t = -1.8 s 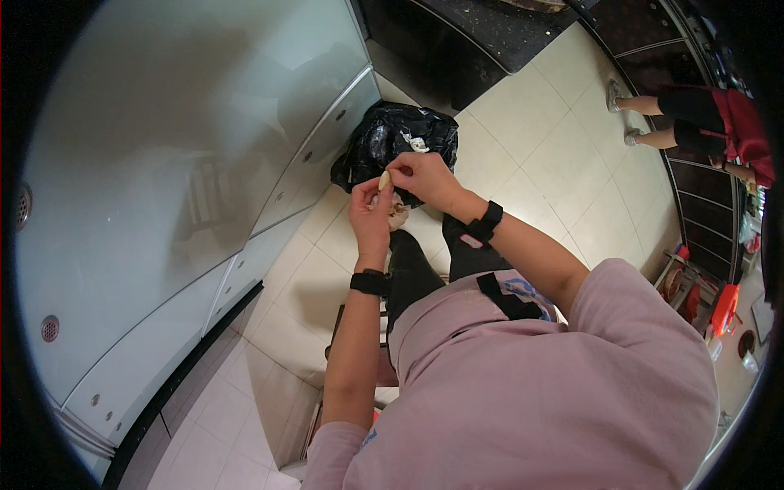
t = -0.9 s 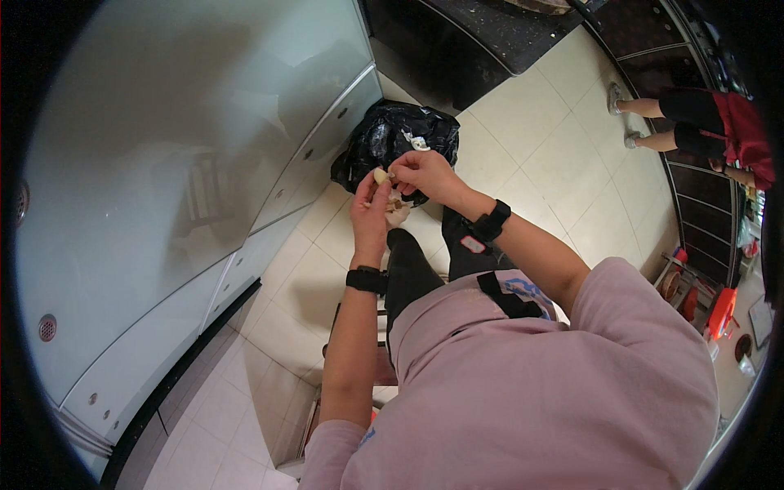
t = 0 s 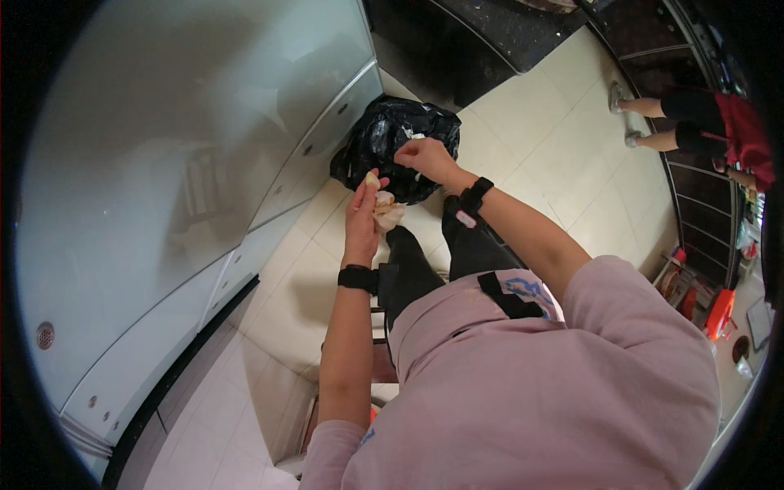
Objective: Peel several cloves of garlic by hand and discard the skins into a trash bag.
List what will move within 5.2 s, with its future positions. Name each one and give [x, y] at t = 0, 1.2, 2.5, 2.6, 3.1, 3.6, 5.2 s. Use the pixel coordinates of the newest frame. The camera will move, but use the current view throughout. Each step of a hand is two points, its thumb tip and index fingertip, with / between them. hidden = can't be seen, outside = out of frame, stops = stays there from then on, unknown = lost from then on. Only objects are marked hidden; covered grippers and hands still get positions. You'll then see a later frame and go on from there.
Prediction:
large pale garlic clove: [371, 179] [380, 183] [379, 178] [379, 177] [379, 178] [383, 182] [381, 193]
white garlic bulb: [388, 211] [391, 214] [392, 212] [392, 211] [391, 212] [393, 217] [384, 226]
left hand: [370, 184]/[377, 171] [371, 187]/[384, 176] [378, 185]/[386, 175] [376, 184]/[386, 174] [375, 185]/[382, 173] [388, 189]/[384, 173] [385, 200]/[381, 185]
right hand: [401, 159]/[401, 153] [388, 172]/[384, 173] [391, 170]/[386, 170] [392, 170]/[387, 170] [389, 168]/[387, 172] [393, 174]/[384, 169] [395, 176]/[393, 172]

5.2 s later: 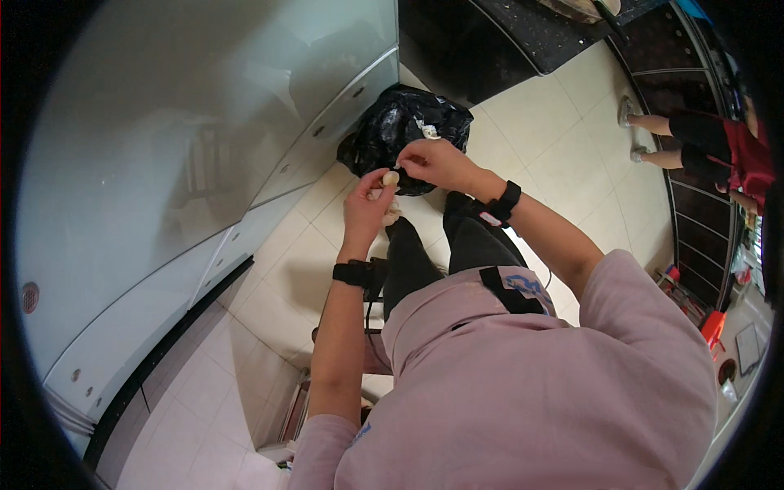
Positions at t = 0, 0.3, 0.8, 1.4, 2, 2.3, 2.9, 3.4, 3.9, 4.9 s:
large pale garlic clove: [391, 179] [385, 182] [387, 192] [392, 183] [394, 174] [390, 171] [384, 167] [390, 161] [385, 165] [514, 50]
white garlic bulb: [391, 213] [388, 215] [391, 219] [394, 210] [399, 199] [397, 197] [375, 180] [379, 174] [383, 196] [400, 183]
left hand: [394, 187]/[391, 172] [390, 189]/[383, 175] [389, 197]/[385, 190] [396, 188]/[391, 179] [399, 177]/[394, 167] [395, 176]/[389, 164] [391, 170]/[382, 162] [396, 164]/[383, 156] [377, 167]/[384, 169] [391, 151]/[399, 148]
right hand: [407, 163]/[404, 159] [404, 150]/[408, 151] [415, 150]/[413, 147] [395, 185]/[395, 178] [399, 169]/[400, 167] [396, 166]/[394, 167] [396, 159]/[396, 156] [402, 149]/[398, 150] [387, 172]/[382, 158] [515, 59]/[521, 38]

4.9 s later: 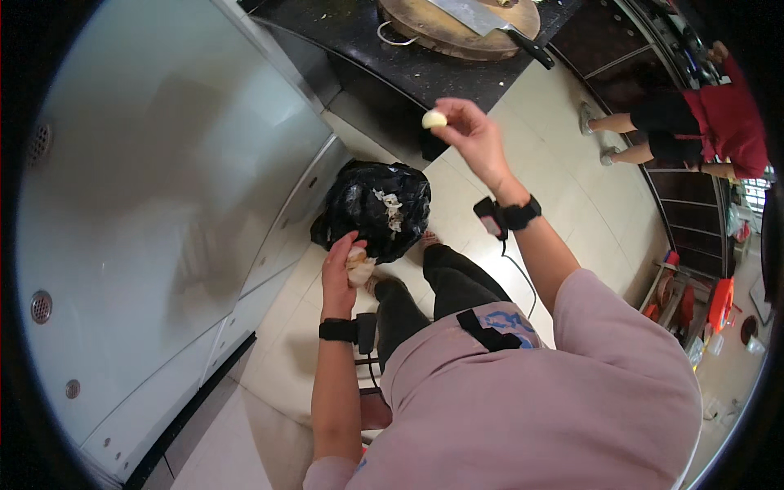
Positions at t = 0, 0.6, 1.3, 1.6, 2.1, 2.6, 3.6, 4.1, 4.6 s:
large pale garlic clove: [434, 120] [367, 221] [444, 92] stops
white garlic bulb: [359, 266] [370, 257] [342, 257] [347, 253] [334, 254] [339, 253] [342, 203] [474, 94] [478, 75]
small garlic clove: hidden hidden hidden hidden hidden hidden [406, 223] [458, 191] [477, 178]
left hand: [345, 240]/[354, 234] [363, 232]/[361, 222] [320, 241]/[331, 228] [323, 241]/[336, 226] [314, 242]/[324, 247] [317, 238]/[322, 242] [337, 192]/[330, 178] [486, 99]/[475, 72] [477, 79]/[451, 46]
right hand: [436, 129]/[438, 105] [375, 227]/[368, 211] [439, 98]/[446, 86] [343, 249]/[338, 232] [330, 259]/[332, 249] [333, 241]/[337, 242] [405, 208]/[405, 221] [460, 183]/[458, 195] [475, 167]/[474, 182]

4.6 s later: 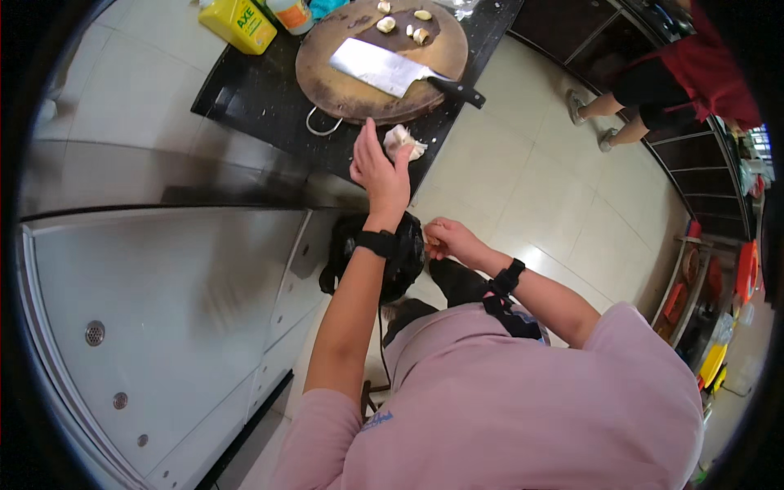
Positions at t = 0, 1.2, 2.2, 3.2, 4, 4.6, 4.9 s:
small garlic clove: [431, 238] [337, 319] [356, 293] [368, 316] [364, 312] [360, 309] [353, 307]
left hand: [404, 147]/[370, 122] [335, 320]/[342, 313] [353, 293]/[359, 291] [373, 313]/[368, 308] [373, 315]/[362, 301] [369, 310]/[359, 298] [361, 303]/[355, 296]
right hand: [427, 228]/[430, 241] [333, 315]/[336, 314] [359, 288]/[362, 286] [387, 263]/[386, 259] [367, 315]/[364, 310] [364, 307]/[355, 300] [356, 303]/[354, 299]

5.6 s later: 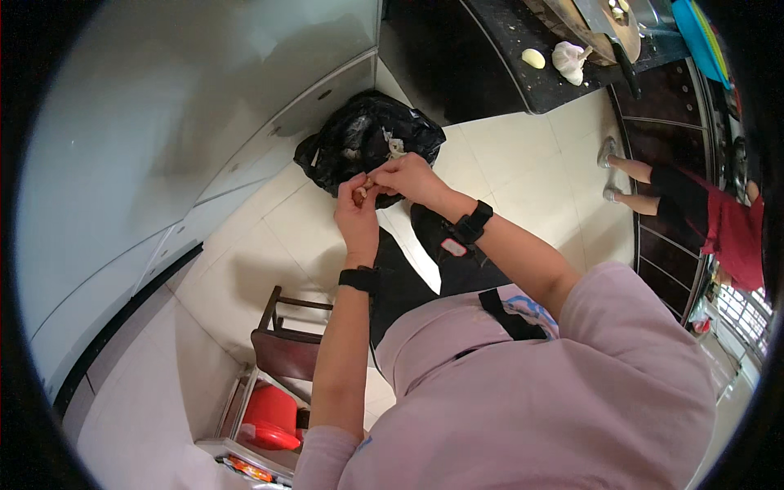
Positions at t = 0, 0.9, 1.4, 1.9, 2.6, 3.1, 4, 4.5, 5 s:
small garlic clove: [361, 192] [352, 186] [338, 190] [348, 186] [354, 177] [344, 181] [347, 186] [348, 190] [349, 194]
left hand: [375, 188]/[365, 180] [364, 181]/[355, 175] [350, 180]/[345, 175] [356, 181]/[352, 174] [352, 178]/[352, 167] [349, 181]/[347, 167] [354, 188]/[349, 177] [355, 191]/[349, 181] [358, 194]/[352, 186]
right hand: [375, 178]/[374, 181] [366, 174]/[367, 176] [358, 166]/[361, 160] [357, 175]/[357, 173] [366, 163]/[363, 167] [376, 147]/[373, 146] [365, 157]/[364, 153] [356, 182]/[355, 179] [355, 188]/[356, 183]

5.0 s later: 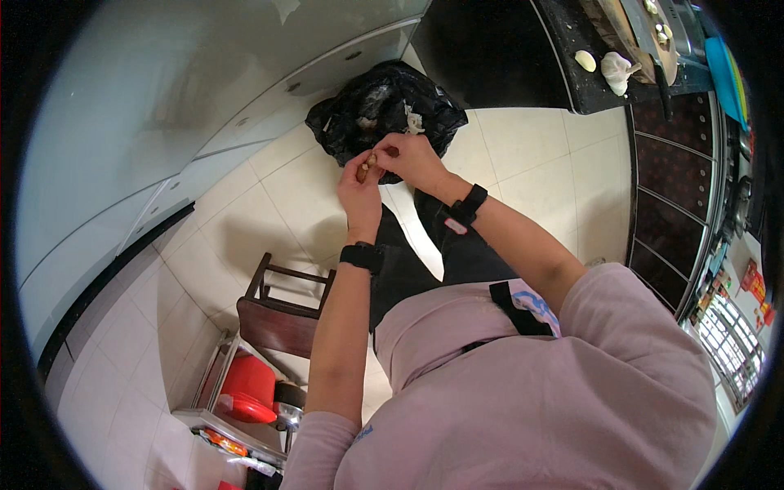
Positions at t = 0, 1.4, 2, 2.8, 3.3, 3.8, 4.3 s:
left hand: [378, 164]/[371, 154] [367, 160]/[364, 154] [369, 154]/[365, 145] [353, 154]/[355, 144] [378, 151]/[369, 143] [377, 155]/[373, 144] [374, 158]/[372, 149]
right hand: [378, 157]/[378, 152] [373, 151]/[371, 148] [380, 144]/[380, 145] [399, 131]/[400, 133] [378, 142]/[375, 136] [382, 153]/[378, 145] [375, 155]/[379, 147]

